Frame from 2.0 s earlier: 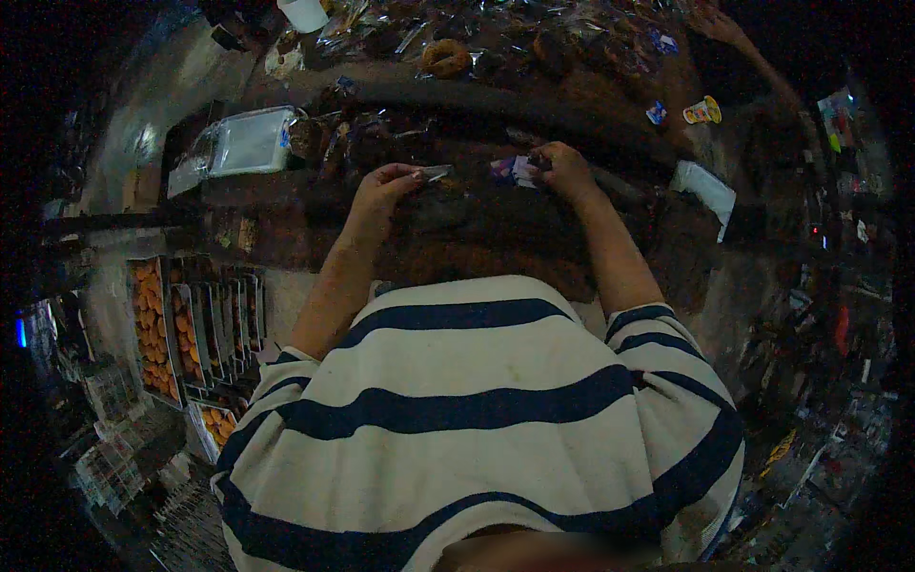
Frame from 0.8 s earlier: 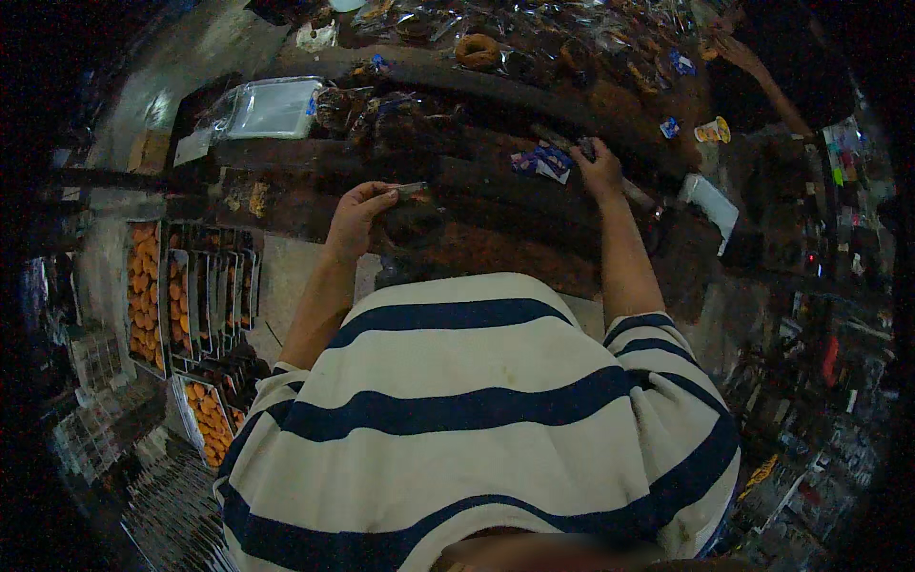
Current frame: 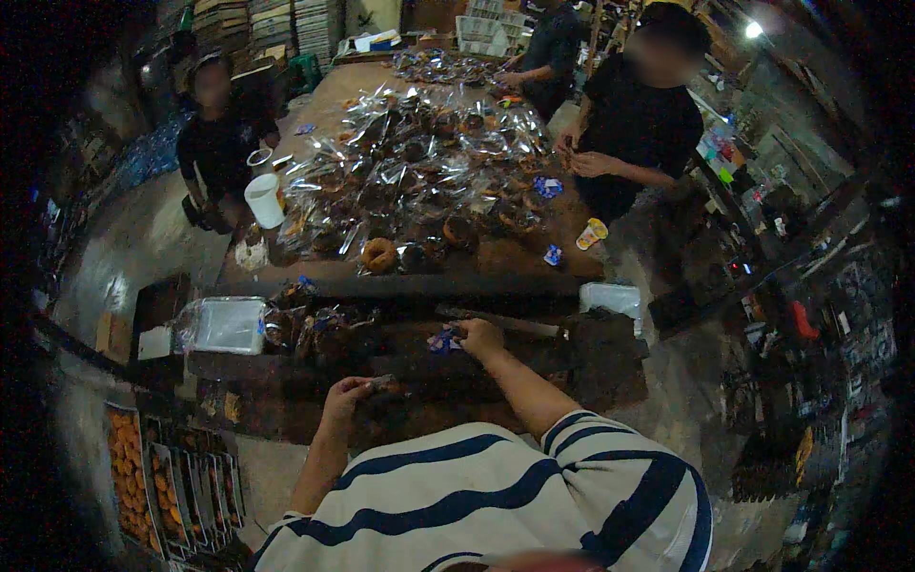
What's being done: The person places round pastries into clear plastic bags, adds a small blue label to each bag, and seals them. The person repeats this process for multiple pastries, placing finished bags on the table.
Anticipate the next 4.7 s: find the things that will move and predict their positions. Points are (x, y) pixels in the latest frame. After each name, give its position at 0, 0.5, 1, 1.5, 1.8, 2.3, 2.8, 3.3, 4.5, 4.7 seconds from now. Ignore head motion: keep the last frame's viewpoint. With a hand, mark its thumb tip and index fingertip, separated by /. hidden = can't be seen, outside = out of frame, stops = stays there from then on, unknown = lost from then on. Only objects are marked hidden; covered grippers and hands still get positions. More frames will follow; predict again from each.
dark donut in clear bag: (380, 408) (393, 409) (381, 397) (322, 492) (306, 505) (302, 501) (286, 373) (283, 336) stops
dark donut in clear bag: (460, 232) (460, 232) (460, 232) (460, 232) (460, 232) (460, 232) (460, 232) (458, 239) (348, 425) (364, 392)
metal stapler with orange tips: (457, 332) (463, 328) (415, 358) (326, 444) (280, 475) (378, 446) (443, 431) (436, 256) (385, 405) (409, 372)
small blue label: hidden (453, 328) (376, 371) (302, 478) (295, 480) (288, 482) (271, 404) (264, 325) (261, 338) (261, 338)
left hand: (368, 388)/(370, 383) (386, 388)/(391, 387) (371, 383)/(369, 359) (304, 477)/(299, 470) (290, 491)/(286, 488) (286, 485)/(290, 480) (258, 366)/(268, 356) (288, 364)/(270, 349) (335, 426)/(334, 393) (347, 382)/(353, 363)
right hand: (452, 340)/(455, 330) (460, 334)/(464, 321) (395, 367)/(392, 352) (314, 462)/(311, 446) (265, 480)/(279, 476) (353, 452)/(369, 449) (443, 448)/(450, 438) (426, 258)/(434, 248) (368, 411)/(369, 405) (389, 374)/(391, 369)

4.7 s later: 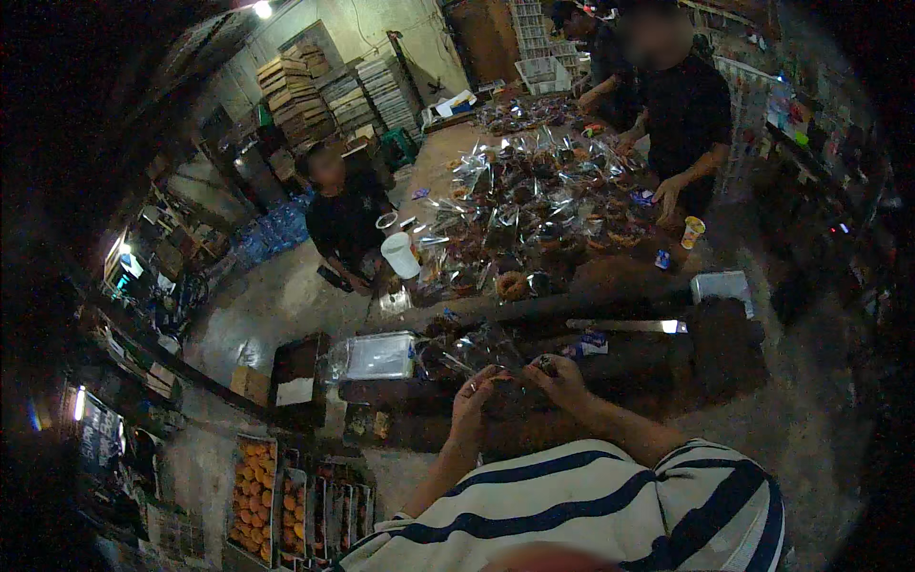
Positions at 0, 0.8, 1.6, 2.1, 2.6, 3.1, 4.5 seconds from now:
dark donut in clear bag: (506, 392) (487, 418) (494, 405) (503, 362) (494, 443) (494, 458) (490, 400)
metal stapler with orange tips: (545, 368) (535, 373) (532, 376) (544, 343) (517, 416) (514, 410) (541, 379)
left hand: (491, 381)/(495, 368) (472, 418)/(478, 400) (458, 387)/(487, 381) (482, 345)/(475, 319) (490, 427)/(491, 418) (487, 436)/(473, 410) (475, 394)/(476, 381)
right hand: (527, 370)/(529, 367) (511, 388)/(509, 383) (513, 372)/(516, 380) (522, 352)/(523, 347) (493, 426)/(492, 413) (489, 420)/(492, 416) (517, 387)/(515, 386)

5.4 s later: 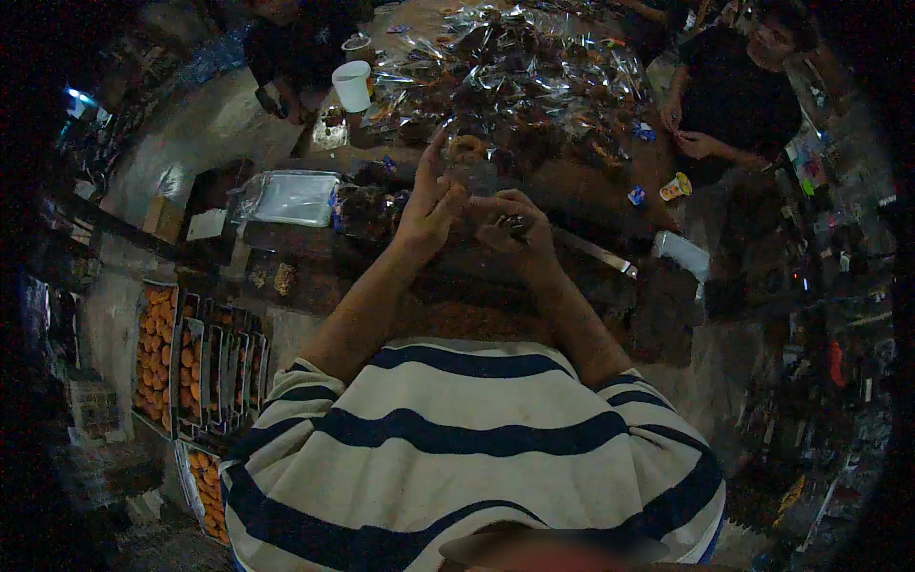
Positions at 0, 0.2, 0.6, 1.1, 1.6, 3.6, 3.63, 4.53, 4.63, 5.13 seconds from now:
dark donut in clear bag: (469, 233) (472, 227) (442, 274) (468, 297) (434, 287) (410, 298) (408, 302) (444, 291) (458, 276) (458, 245)
metal stapler with orange tips: (515, 226) (517, 212) (493, 245) (523, 290) (543, 323) (533, 243) (532, 243) (547, 236) (528, 240) (501, 219)
small blue label: hidden hidden hidden hidden hidden hidden hidden (530, 230) (501, 229) (462, 214)
left hand: (455, 181)/(437, 141) (461, 186)/(455, 157) (438, 251)/(441, 238) (460, 280)/(444, 228) (434, 264)/(437, 264) (400, 275)/(405, 270) (397, 280)/(402, 275) (449, 265)/(450, 263) (463, 256)/(462, 250) (462, 228)/(457, 205)
right hand: (483, 222)/(481, 211) (480, 212)/(476, 199) (453, 244)/(459, 227) (473, 281)/(482, 270) (525, 338)/(511, 316) (536, 252)/(537, 239) (536, 251)/(538, 240) (531, 234)/(534, 227) (513, 238)/(513, 231) (476, 221)/(474, 208)

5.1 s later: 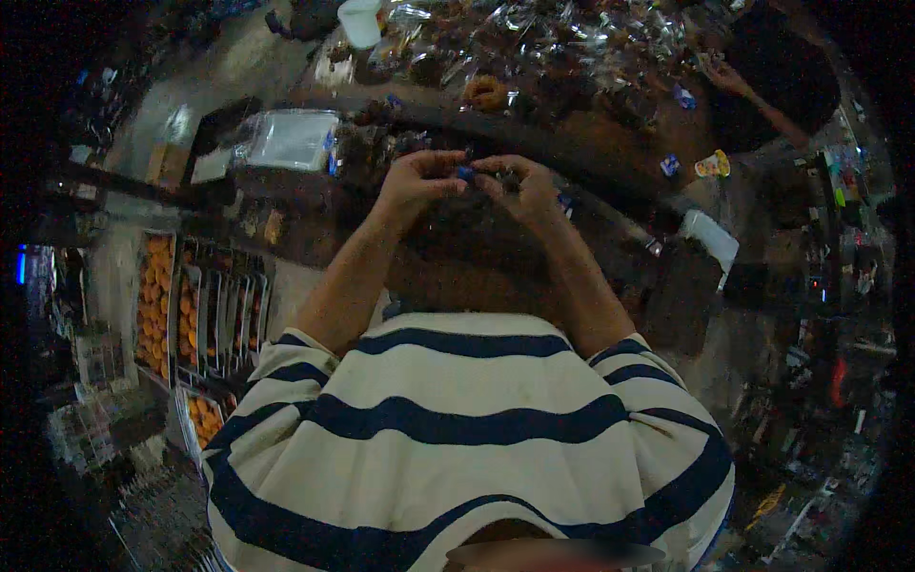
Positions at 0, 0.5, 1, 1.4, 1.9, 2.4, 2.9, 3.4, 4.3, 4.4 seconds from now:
dark donut in clear bag: (457, 207) (411, 269) (421, 275) (368, 158) (348, 175) hidden hidden hidden hidden hidden
golden donut in clear bag: (486, 94) (486, 94) (486, 94) (486, 94) (476, 101) (332, 223) (447, 283) (480, 198) (412, 284) (393, 301)
metal stapler with orange tips: (509, 182) (464, 202) (448, 217) (499, 115) (505, 92) (422, 237) (526, 274) (697, 175) (684, 254) (683, 257)
small blue label: (465, 173) (402, 238) (419, 239) (347, 137) (320, 171) hidden hidden hidden hidden hidden
left hand: (463, 189)/(460, 161) (398, 247)/(397, 236) (414, 247)/(421, 236) (358, 144)/(354, 133) (329, 213)/(318, 193) (360, 244)/(354, 195) (437, 284)/(448, 245) (468, 197)/(477, 171) (412, 270)/(418, 247) (391, 287)/(397, 262)
right hand: (479, 182)/(479, 166) (422, 204)/(426, 201) (422, 209)/(435, 223) (491, 120)/(506, 114) (488, 88)/(505, 88) (382, 251)/(376, 228) (482, 269)/(485, 254) (685, 155)/(731, 149) (670, 224)/(737, 230) (665, 236)/(727, 234)

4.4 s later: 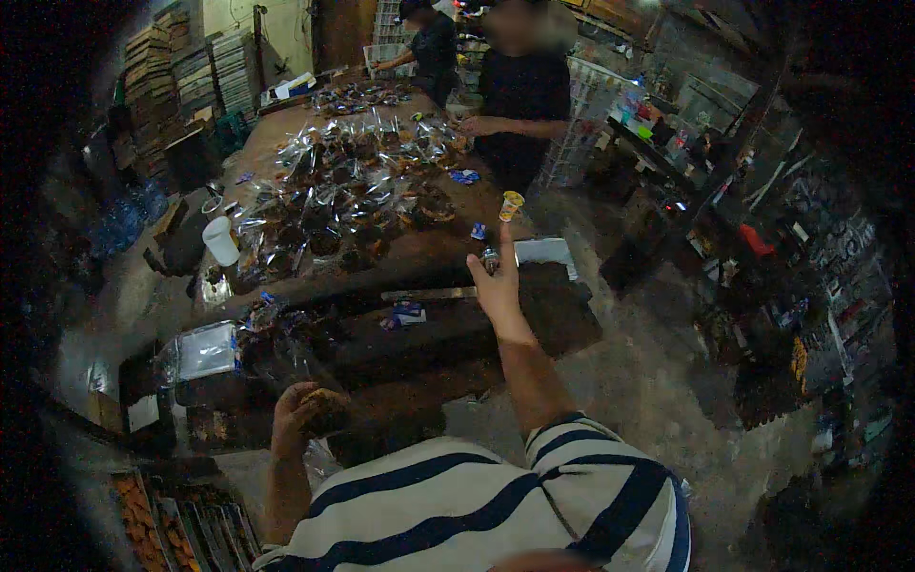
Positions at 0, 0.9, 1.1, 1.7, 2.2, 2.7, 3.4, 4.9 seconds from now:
golden donut in clear bag: (325, 412) (325, 446) (321, 427) (324, 369) (341, 366) (336, 341) (269, 432) (359, 351)
metal stapler with orange tips: (490, 262) (485, 329) (489, 313) (487, 230) (468, 247) (372, 320) (294, 416) (418, 313)
left hand: (319, 404)/(316, 388) (315, 437)/(315, 422) (314, 414)/(315, 403) (319, 362)/(321, 350) (331, 361)/(333, 351) (323, 339)/(322, 332) (244, 403)/(191, 386) (342, 338)/(345, 336)
right hand: (468, 259)/(507, 224) (465, 329)/(483, 303) (464, 313)/(485, 283) (469, 227)/(490, 210) (447, 244)/(454, 237) (349, 328)/(350, 325) (265, 407)/(260, 405) (420, 314)/(418, 308)

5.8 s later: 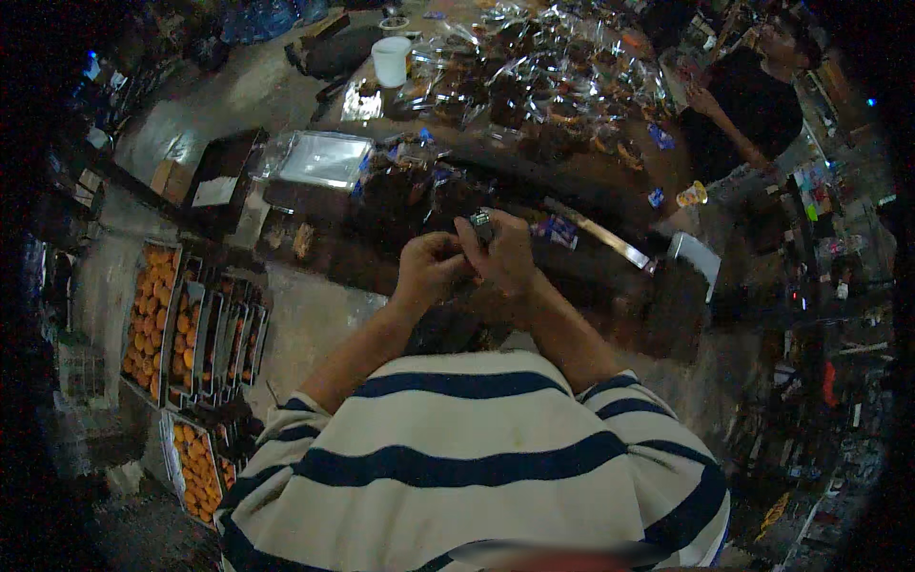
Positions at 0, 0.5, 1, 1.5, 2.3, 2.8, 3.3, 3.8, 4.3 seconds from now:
golden donut in clear bag: (465, 290) (432, 190) (440, 191) (391, 274) (422, 187) (401, 210) (336, 317) (365, 272) (382, 247)
metal stapler with orange tips: (482, 227) (519, 153) hidden hidden hidden (450, 163) (343, 272) (323, 297) (502, 270)
small blue label: (486, 193) (429, 160) (429, 157) (382, 231) (414, 152) (393, 180) (319, 287) hidden hidden
left hand: (465, 255)/(463, 249) (424, 169)/(425, 167) (420, 166)/(418, 166) (374, 245)/(369, 249) (403, 165)/(399, 164) (376, 190)/(372, 194) (315, 304)/(304, 305) (307, 333)/(289, 318) (379, 217)/(382, 192)
right hand: (455, 228)/(472, 233) (513, 138)/(510, 145) (455, 174)/(466, 173) (399, 250)/(418, 241) (441, 167)/(449, 162) (462, 149)/(442, 155) (342, 287)/(319, 257) (279, 309)/(307, 313) (494, 275)/(496, 262)

